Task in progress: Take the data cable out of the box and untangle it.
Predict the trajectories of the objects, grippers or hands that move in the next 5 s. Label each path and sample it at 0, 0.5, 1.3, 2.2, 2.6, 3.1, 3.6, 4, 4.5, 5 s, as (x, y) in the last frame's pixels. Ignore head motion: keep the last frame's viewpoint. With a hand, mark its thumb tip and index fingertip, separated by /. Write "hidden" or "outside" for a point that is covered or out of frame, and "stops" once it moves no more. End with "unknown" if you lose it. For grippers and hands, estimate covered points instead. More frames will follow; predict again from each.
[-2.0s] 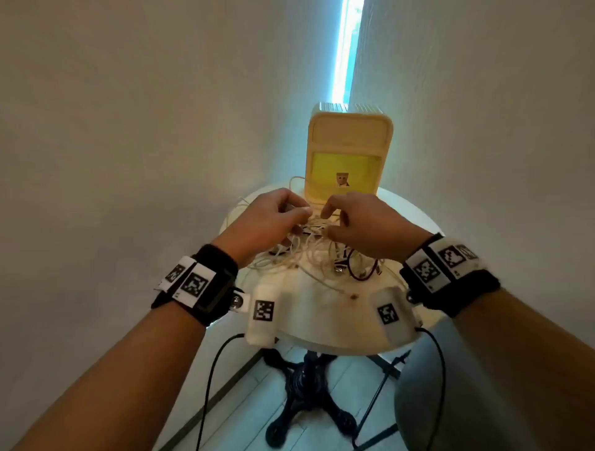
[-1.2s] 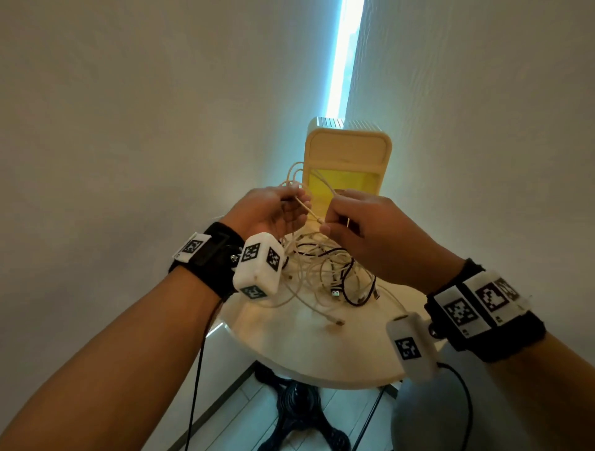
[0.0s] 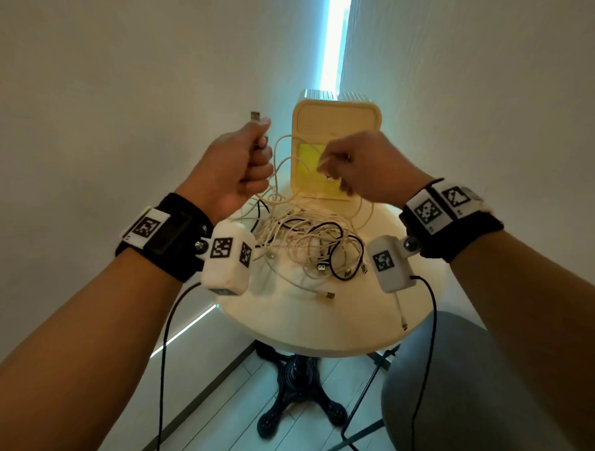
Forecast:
yellow USB data cable: (265, 191) (276, 166) (272, 140) (275, 147) (272, 157) (248, 149) (229, 206) (216, 242) (189, 244) (215, 228)
left hand: (265, 121)/(258, 143) (305, 130)/(282, 152) (307, 131)/(313, 134) (300, 142)/(303, 159) (276, 128)/(287, 146) (236, 89)/(244, 119) (235, 151)/(237, 181) (259, 211)/(231, 255) (239, 218)/(216, 265) (237, 161)/(242, 215)
right hand: (330, 161)/(325, 172) (323, 163)/(321, 172) (292, 155)/(291, 164) (298, 148)/(308, 162) (307, 153)/(283, 135) (319, 164)/(324, 178) (252, 237)/(256, 248) (257, 214)/(249, 196) (232, 243)/(225, 245) (253, 205)/(255, 213)

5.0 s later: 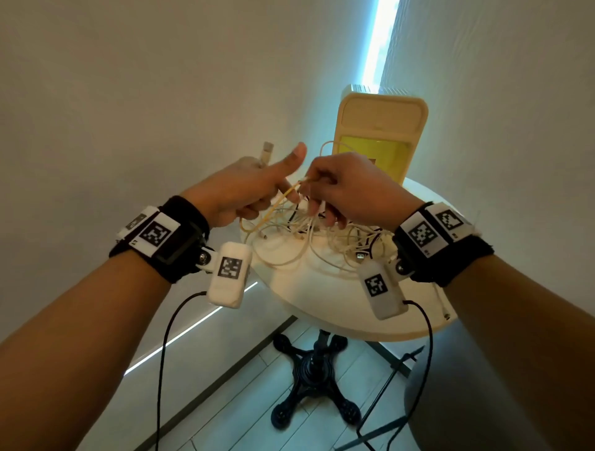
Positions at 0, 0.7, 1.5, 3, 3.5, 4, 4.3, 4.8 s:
yellow USB data cable: (271, 207) (277, 200) (287, 220) (275, 208) (283, 229) (304, 205) (319, 204) (278, 204)
white data cable: hidden hidden hidden (310, 136) (307, 165) (327, 164) (323, 190) (284, 204)
left hand: (301, 144)/(295, 198) (267, 92)/(292, 131) (305, 133)/(299, 162) (301, 119)/(299, 149) (314, 135)/(310, 160) (305, 129)/(332, 159) (324, 127)/(349, 157) (264, 104)/(269, 145)
right hand: (308, 188)/(309, 196) (283, 232)/(279, 242) (323, 172)/(314, 166) (347, 206)/(346, 212) (332, 147)/(332, 171) (326, 152)/(329, 162) (331, 163)/(328, 173) (343, 180)/(341, 183)

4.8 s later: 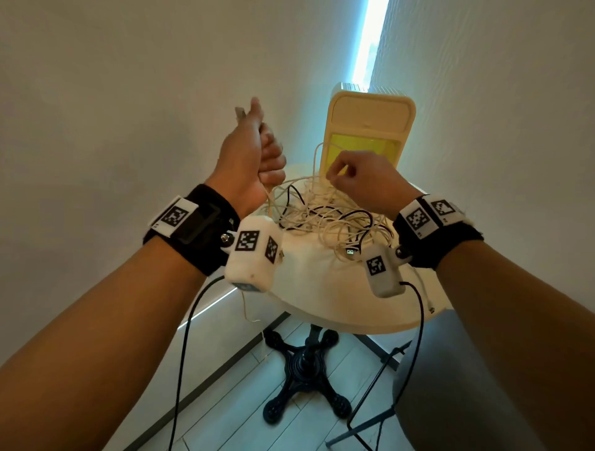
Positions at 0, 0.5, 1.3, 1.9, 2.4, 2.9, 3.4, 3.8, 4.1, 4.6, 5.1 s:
yellow USB data cable: (268, 200) (259, 215) (237, 206) (237, 224) (254, 227) (246, 221) (238, 232) (258, 216) (261, 206) (249, 201) (238, 228)
white data cable: (274, 200) (317, 161) (294, 119) (295, 127) (322, 112) (328, 79) (293, 115) (300, 100) (297, 102) (298, 111) (283, 148)
left hand: (254, 100)/(259, 141) (280, 120)/(268, 154) (265, 135)/(231, 148) (264, 152)/(232, 161) (289, 160)/(284, 179) (280, 155)/(267, 168) (284, 163)/(284, 179) (305, 146)/(306, 155) (298, 124)/(303, 143) (273, 99)/(271, 124) (270, 136)/(276, 163)
right hand: (333, 176)/(331, 180) (335, 132)/(324, 119) (338, 152)/(327, 129) (311, 160)/(309, 158) (323, 137)/(324, 147) (353, 71)/(344, 87) (303, 134)/(301, 140) (326, 152)/(316, 140) (324, 198)/(325, 207) (339, 213)/(334, 208) (273, 193)/(270, 205)

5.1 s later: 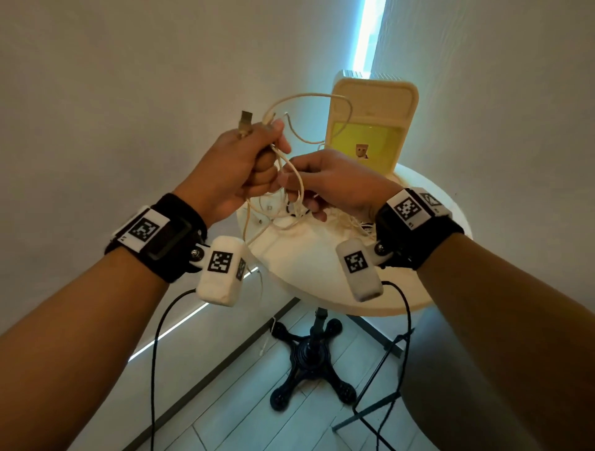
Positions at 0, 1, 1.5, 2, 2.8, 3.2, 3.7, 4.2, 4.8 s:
yellow USB data cable: (247, 216) (224, 197) (223, 197) (218, 199) (245, 191) (253, 232) (229, 231) (244, 209) (254, 231)
white data cable: (290, 135) (237, 240) (262, 230) (255, 259) (293, 274) (280, 266) (237, 251) (240, 215) (251, 233)
white data cable: hidden hidden hidden hidden hidden (278, 198) (251, 182) (298, 173) (313, 152)
left hand: (277, 123)/(283, 151) (199, 82)/(227, 137) (217, 94)/(212, 131) (188, 89)/(217, 136) (246, 107)/(227, 138) (243, 135)/(228, 163) (227, 151)/(226, 174) (259, 117)/(279, 149) (292, 127)/(298, 159)
right hand: (281, 181)/(277, 192) (233, 235)/(240, 239) (271, 196)/(290, 215) (288, 267)/(283, 267) (244, 193)/(252, 225) (291, 156)/(289, 163) (243, 220)/(257, 211) (290, 167)/(293, 167) (304, 146)/(304, 138)

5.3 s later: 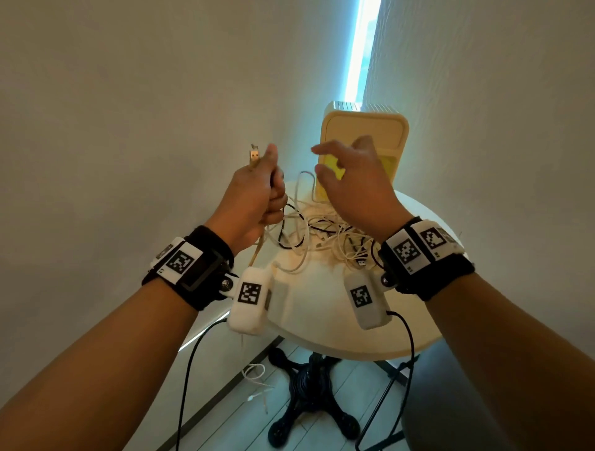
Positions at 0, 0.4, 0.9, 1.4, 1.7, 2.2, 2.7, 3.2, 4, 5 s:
yellow USB data cable: (258, 247) (263, 228) (240, 230) (233, 253) (248, 231) (246, 226) (245, 246) (252, 255) (240, 256) (246, 233)
white data cable: (259, 247) (265, 228) (242, 235) (235, 253) (250, 231) (248, 226) (247, 246) (254, 255) (242, 256) (248, 233)
white data cable: (302, 181) (276, 229) (260, 203) (311, 184) (305, 156) (293, 149) (315, 44) (302, 101) (287, 188) (281, 133)
left hand: (274, 148)/(276, 182) (239, 101)/(241, 157) (200, 80)/(198, 142) (299, 156)/(278, 176) (293, 133)/(279, 164) (260, 115)/(248, 147) (278, 144)/(258, 173) (303, 158)/(308, 174) (277, 168)/(287, 186) (282, 143)/(288, 163)
right hand: (318, 164)/(314, 146) (253, 245)/(258, 234) (275, 214)/(278, 217) (298, 162)/(295, 166) (307, 172)/(309, 179) (308, 194)/(312, 208) (338, 91)/(330, 109) (300, 160)/(296, 157) (330, 158)/(334, 172) (343, 213)/(343, 219)

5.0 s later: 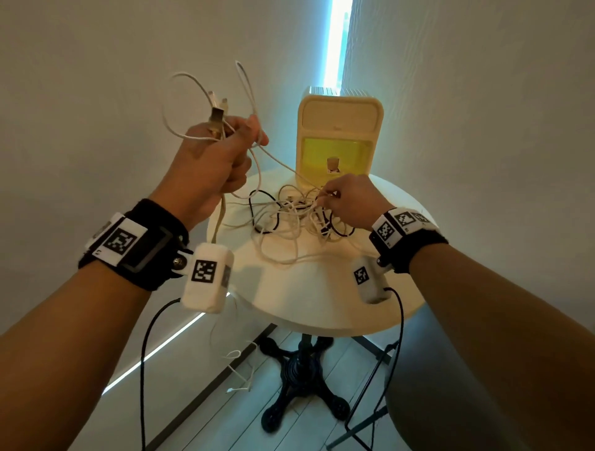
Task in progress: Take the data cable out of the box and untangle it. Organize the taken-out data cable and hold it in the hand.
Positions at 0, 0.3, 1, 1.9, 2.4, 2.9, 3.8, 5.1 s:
yellow USB data cable: (220, 216) (206, 208) (225, 206) (141, 252) (107, 230) (162, 224) (198, 217) (180, 259)
white data cable: (222, 216) (208, 208) (227, 206) (156, 248) (113, 233) (167, 232) (200, 218) (181, 260)
white data cable: (253, 116) (234, 98) (245, 79) (183, 185) (128, 230) (207, 256) (202, 220) (181, 262)
left hand: (252, 125)/(259, 145) (232, 100)/(236, 124) (244, 80)/(253, 107) (192, 164)/(181, 187) (165, 181)/(175, 176) (207, 156)/(204, 155) (194, 131)/(164, 165) (164, 147)/(134, 203)
right hand: (321, 197)/(321, 203) (338, 198)/(329, 200) (267, 208)/(257, 175) (182, 243)/(179, 250) (234, 277)/(234, 275) (247, 257)/(234, 253) (197, 225)/(205, 248) (174, 282)/(201, 310)

